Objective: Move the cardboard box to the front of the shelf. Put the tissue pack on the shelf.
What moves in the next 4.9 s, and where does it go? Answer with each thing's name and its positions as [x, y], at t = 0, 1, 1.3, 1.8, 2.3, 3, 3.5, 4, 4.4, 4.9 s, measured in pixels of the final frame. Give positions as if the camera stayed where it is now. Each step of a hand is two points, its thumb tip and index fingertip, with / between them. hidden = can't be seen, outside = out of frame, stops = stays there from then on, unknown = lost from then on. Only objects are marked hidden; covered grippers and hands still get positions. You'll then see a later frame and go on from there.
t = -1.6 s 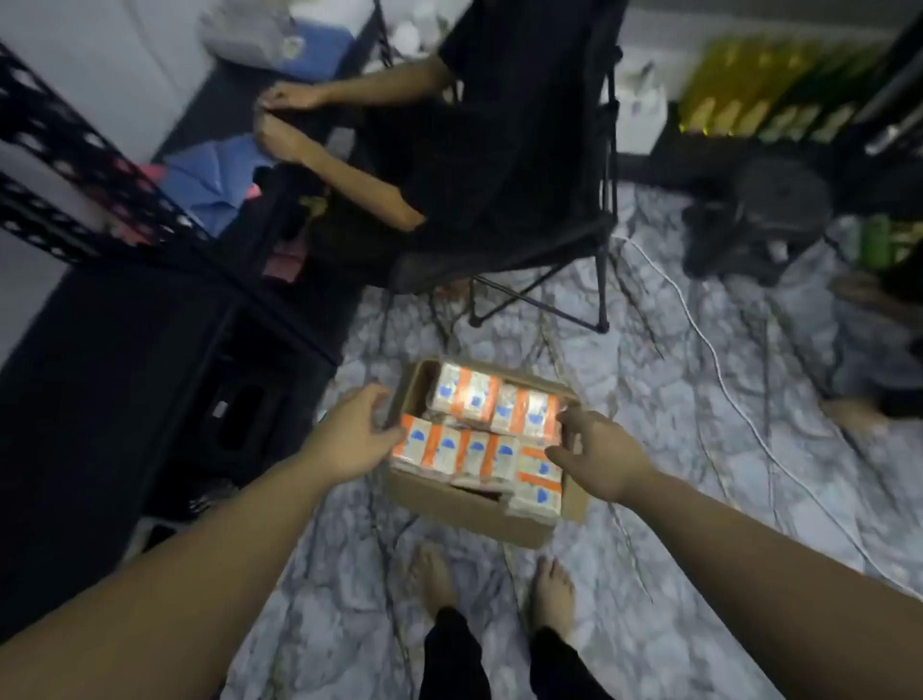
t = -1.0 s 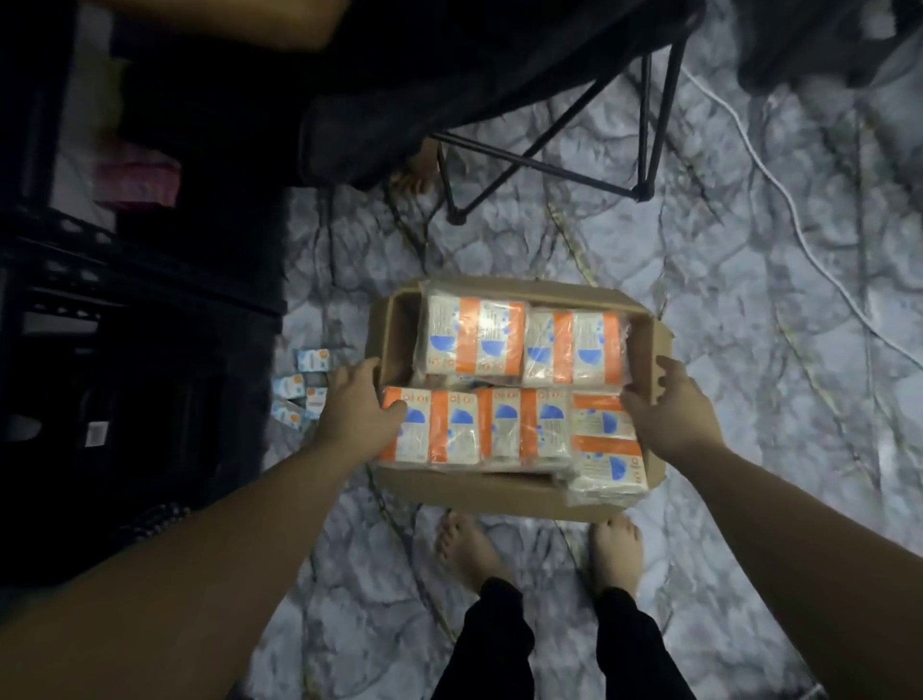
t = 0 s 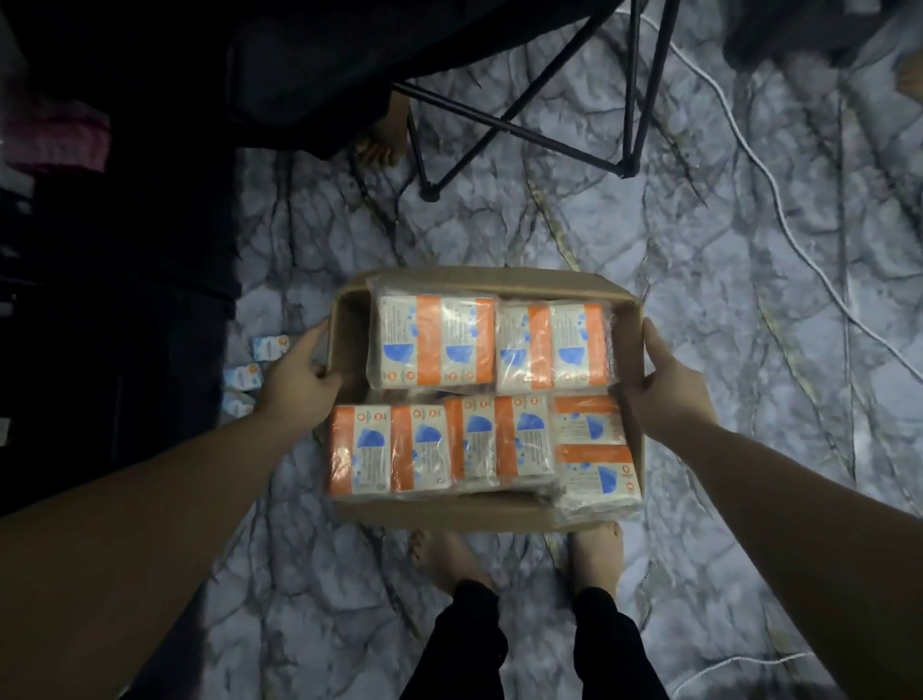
open cardboard box: [487, 400] [346, 667] outside outside outside [236, 697] stops
orange and white tissue pack: [490, 343] [255, 658] outside outside outside outside outside [149, 664] outside outside
orange and white tissue pack: [441, 445] outside outside outside outside outside outside outside outside outside
orange and white tissue pack: [594, 447] [407, 647] outside outside outside outside stops
left hand: [335, 372]/[327, 317] outside outside outside outside outside outside outside outside outside
right hand: [627, 370]/[651, 314] [380, 471]/[323, 410] [278, 545]/[222, 502] [183, 597]/[133, 562] [141, 604]/[117, 561] outside outside outside/[95, 634] outside/[55, 693] unknown

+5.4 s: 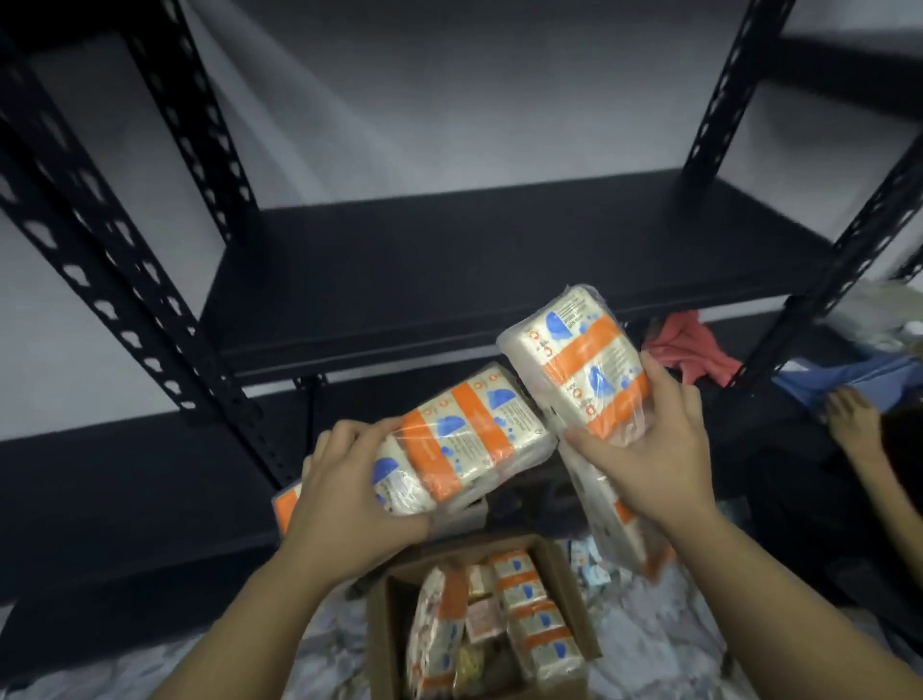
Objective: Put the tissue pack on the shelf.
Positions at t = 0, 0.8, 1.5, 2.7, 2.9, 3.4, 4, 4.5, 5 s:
orange and white tissue pack: [598, 421] [627, 245] [651, 237] [724, 233] [727, 236] [716, 231] [722, 223] [718, 209] [722, 206]
orange and white tissue pack: [418, 459] [520, 222] [557, 185] [599, 118] stops
left hand: [442, 521]/[409, 419] [509, 267]/[458, 207] [541, 227]/[529, 187] [685, 203]/[679, 155] [688, 207]/[686, 181] [665, 194]/[663, 159] [651, 226]/[625, 208] [648, 226]/[624, 210] [649, 227]/[630, 215]
right hand: [570, 434]/[641, 355] [608, 212]/[646, 175] [630, 205]/[630, 177] [713, 210]/[710, 193] [736, 241]/[734, 192] [717, 221]/[717, 173] [709, 207]/[711, 176] [704, 182]/[708, 168] [728, 173]/[734, 162]

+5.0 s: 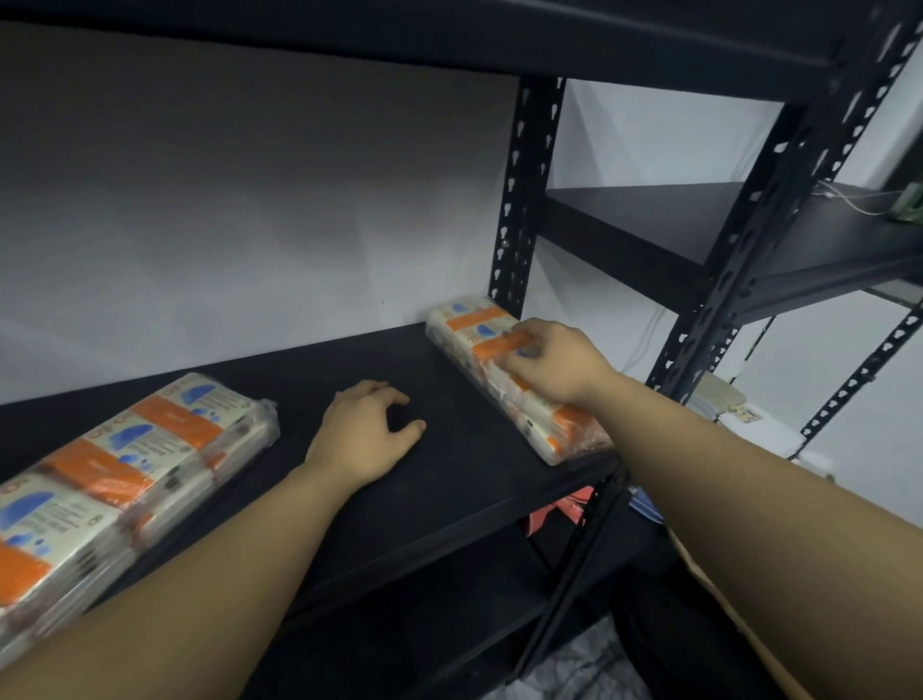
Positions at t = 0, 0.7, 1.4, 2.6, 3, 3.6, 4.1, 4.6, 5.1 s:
orange and white tissue pack: [512, 375] [508, 372] [507, 374] [505, 374] [512, 394] stops
orange and white tissue pack: [108, 494] [108, 494] [108, 494] [108, 494] outside outside outside outside [115, 398]
left hand: [422, 422]/[406, 398] [553, 445]/[521, 424] [524, 419]/[498, 378] [442, 393]/[423, 349] [228, 453]/[194, 396] outside outside outside [77, 415]/[68, 355]
right hand: [499, 358]/[511, 334] [540, 400]/[567, 372] [527, 386]/[554, 359] [475, 362]/[495, 332] [312, 409]/[339, 374] [101, 500]/[131, 417] [162, 537]/[164, 439] [171, 513]/[190, 427] [335, 389]/[359, 324]

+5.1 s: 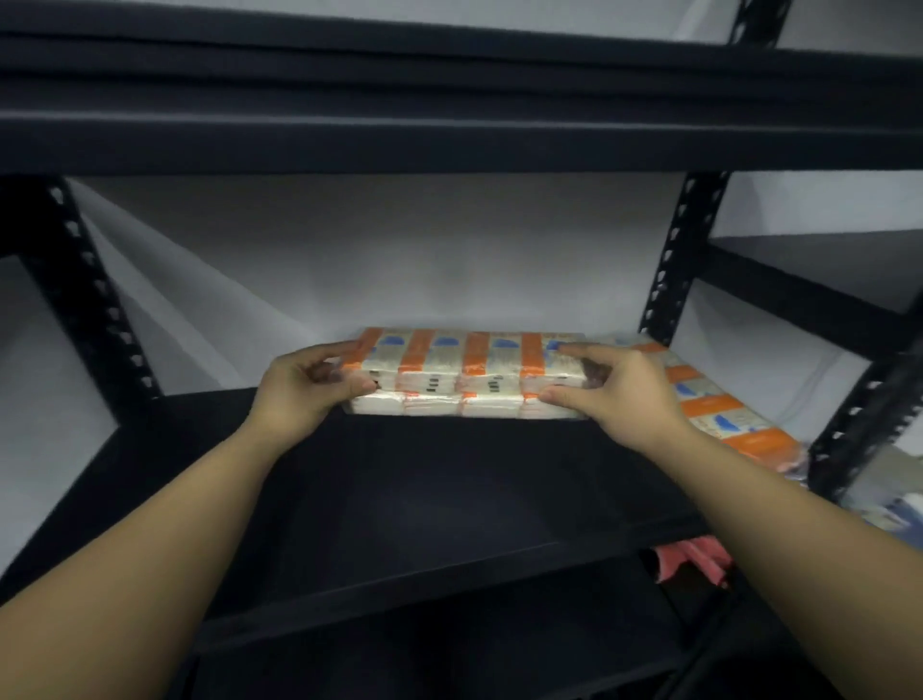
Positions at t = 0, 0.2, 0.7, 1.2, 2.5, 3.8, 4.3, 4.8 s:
orange and white tissue pack: [464, 372] [590, 354] [718, 354] [711, 362] stops
left hand: [369, 391]/[363, 350] [482, 364]/[479, 328] [613, 337]/[619, 309] [620, 337]/[626, 309] [639, 362]/[604, 337] [586, 566]/[563, 488] outside outside
right hand: [544, 394]/[559, 346] [655, 384]/[672, 342] [767, 412]/[801, 378] [741, 431]/[780, 393] [730, 450]/[804, 397] [673, 572]/[689, 512] outside outside

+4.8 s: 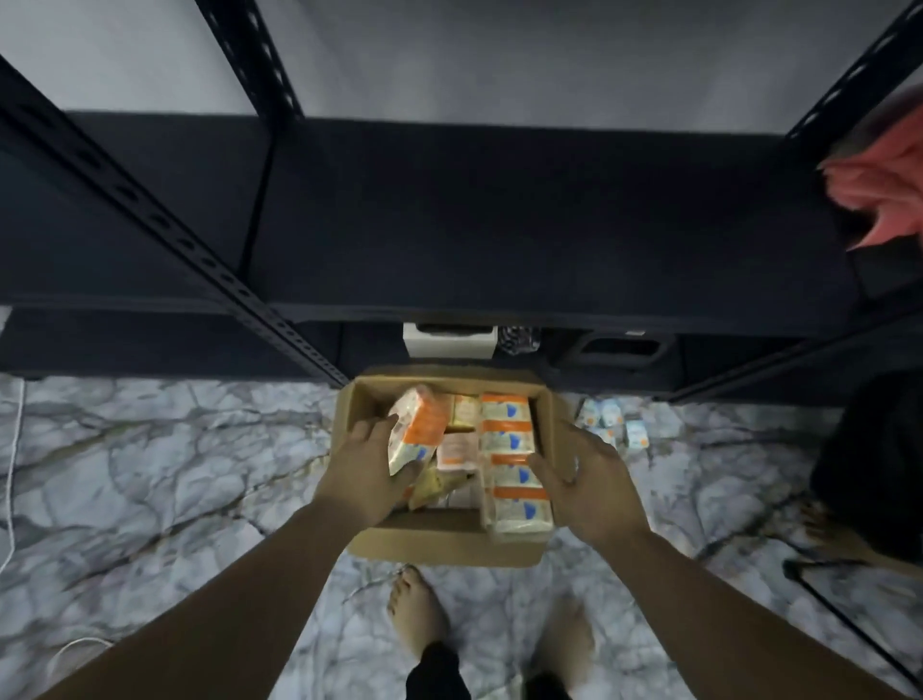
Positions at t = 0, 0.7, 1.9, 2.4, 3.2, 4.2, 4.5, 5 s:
orange and white tissue pack: [512, 462] [500, 456] [594, 444] outside hidden outside outside outside
orange and white tissue pack: [412, 437] [410, 436] [436, 404] [878, 115] hidden outside outside outside
left hand: [414, 461]/[393, 414] [414, 447]/[393, 414] [442, 419]/[390, 336] unknown
right hand: [530, 448]/[543, 428] [477, 442]/[515, 422] [561, 435]/[621, 362] outside unknown

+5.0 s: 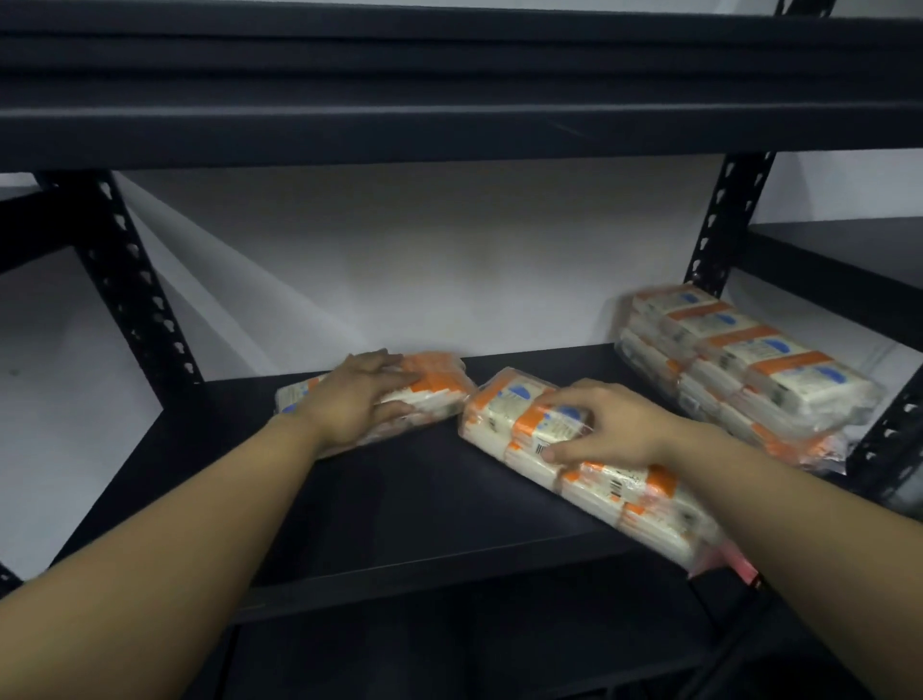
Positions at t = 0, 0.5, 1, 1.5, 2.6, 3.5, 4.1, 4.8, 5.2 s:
orange and white tissue pack: [584, 462] [572, 471] [579, 464] [569, 463] [549, 463] [560, 452] [724, 299] [770, 309] [771, 312]
left hand: [409, 408]/[416, 374] [510, 468]/[510, 389] [530, 482]/[534, 411] [530, 493]/[547, 424] [479, 489]/[488, 438] [459, 463]/[461, 418] [593, 288]/[599, 258] [664, 273]/[667, 253] [665, 274]/[667, 254]
right hand: [544, 454]/[534, 403] [543, 480]/[512, 421] [609, 496]/[587, 422] [595, 504]/[575, 423] [616, 514]/[625, 458] [654, 505]/[665, 450] [829, 341]/[855, 298] [830, 361]/[865, 336] [822, 363]/[854, 333]

